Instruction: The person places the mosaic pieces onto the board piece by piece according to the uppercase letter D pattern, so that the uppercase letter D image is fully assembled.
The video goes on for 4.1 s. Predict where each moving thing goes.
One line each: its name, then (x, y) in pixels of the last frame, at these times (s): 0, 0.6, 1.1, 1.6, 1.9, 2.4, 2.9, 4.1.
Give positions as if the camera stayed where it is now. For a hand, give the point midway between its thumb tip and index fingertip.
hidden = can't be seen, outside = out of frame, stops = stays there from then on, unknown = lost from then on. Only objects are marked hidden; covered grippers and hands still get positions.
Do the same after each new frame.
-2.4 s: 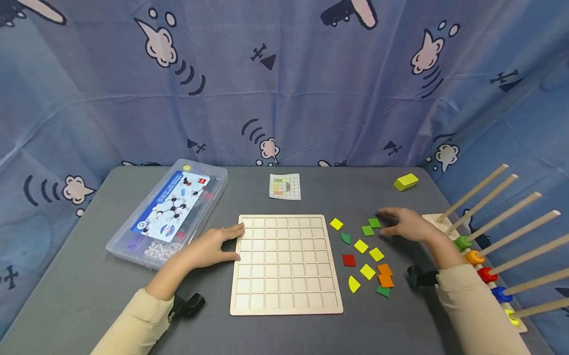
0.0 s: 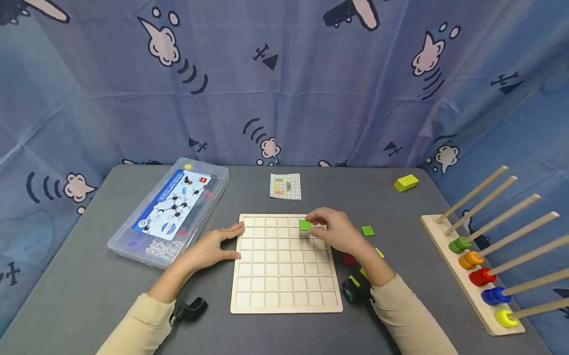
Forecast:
light green square tile: (305, 225) (267, 232) (260, 230) stops
right hand: (315, 225) (278, 231) (271, 230) (271, 232) (271, 233) (284, 223) (325, 216) (378, 229)

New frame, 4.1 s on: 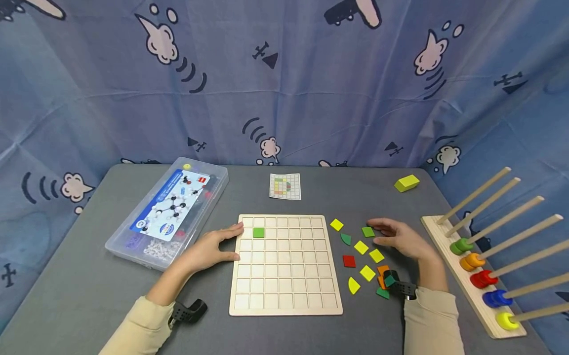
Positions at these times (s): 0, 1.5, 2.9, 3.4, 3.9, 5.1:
light green square tile: (368, 232) (362, 221) (277, 231) (271, 232) stops
right hand: (378, 230) (371, 222) (287, 232) (282, 232) (281, 233) (312, 217)

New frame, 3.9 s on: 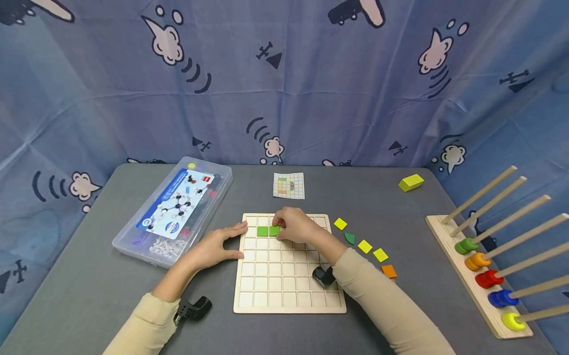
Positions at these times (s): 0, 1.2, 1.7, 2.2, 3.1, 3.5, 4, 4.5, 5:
yellow square tile: (340, 224) (340, 224) (340, 224) (340, 224) (341, 222) (340, 219) (323, 224) (299, 227) (287, 230)
right hand: (285, 232) (316, 216) (348, 214) (350, 220) (349, 223) (349, 220) (333, 223) (309, 228) (295, 229)

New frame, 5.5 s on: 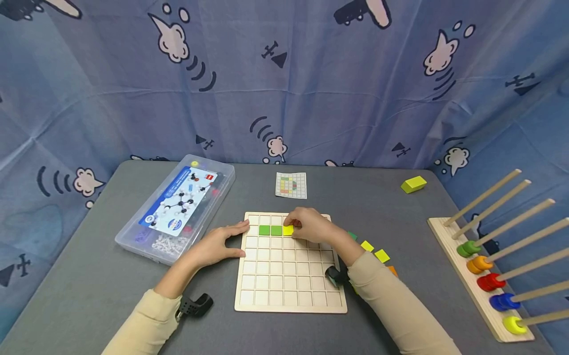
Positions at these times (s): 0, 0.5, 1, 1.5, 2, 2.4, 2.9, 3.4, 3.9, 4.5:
dark green quarter-circle tile: (353, 236) (353, 236) (353, 236) (353, 236) (353, 236) (352, 238) (349, 236) (347, 236) (346, 236) (329, 240)
right hand: (297, 230) (298, 230) (317, 226) (351, 226) (359, 232) (357, 234) (354, 237) (353, 237) (353, 233) (338, 236)

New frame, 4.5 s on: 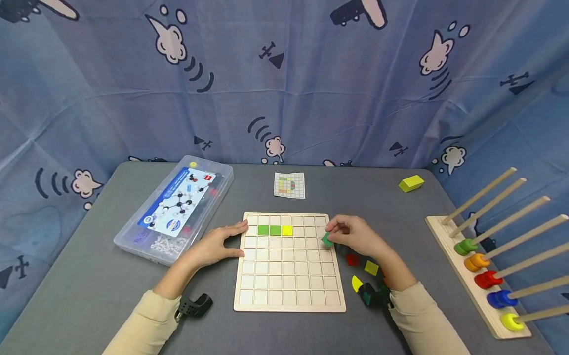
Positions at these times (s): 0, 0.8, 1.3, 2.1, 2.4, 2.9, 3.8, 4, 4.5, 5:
dark green quarter-circle tile: (327, 240) (309, 241) (301, 243) stops
right hand: (336, 235) (317, 236) (307, 238) (306, 239) (308, 237) (333, 232) (360, 254) (359, 258) (361, 261) (357, 254)

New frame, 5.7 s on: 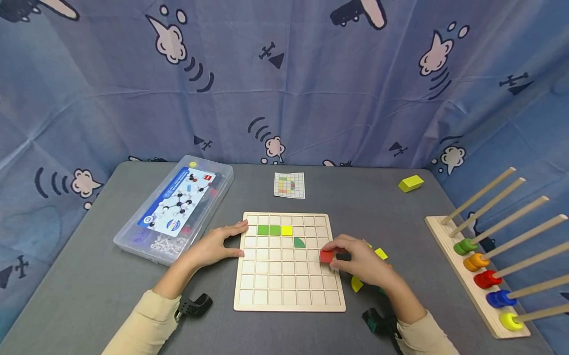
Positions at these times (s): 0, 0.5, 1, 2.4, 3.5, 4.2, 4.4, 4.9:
red square tile: (326, 256) (306, 256) (301, 254) stops
right hand: (334, 257) (316, 255) (311, 254) (335, 250) (380, 276) (388, 291) stops

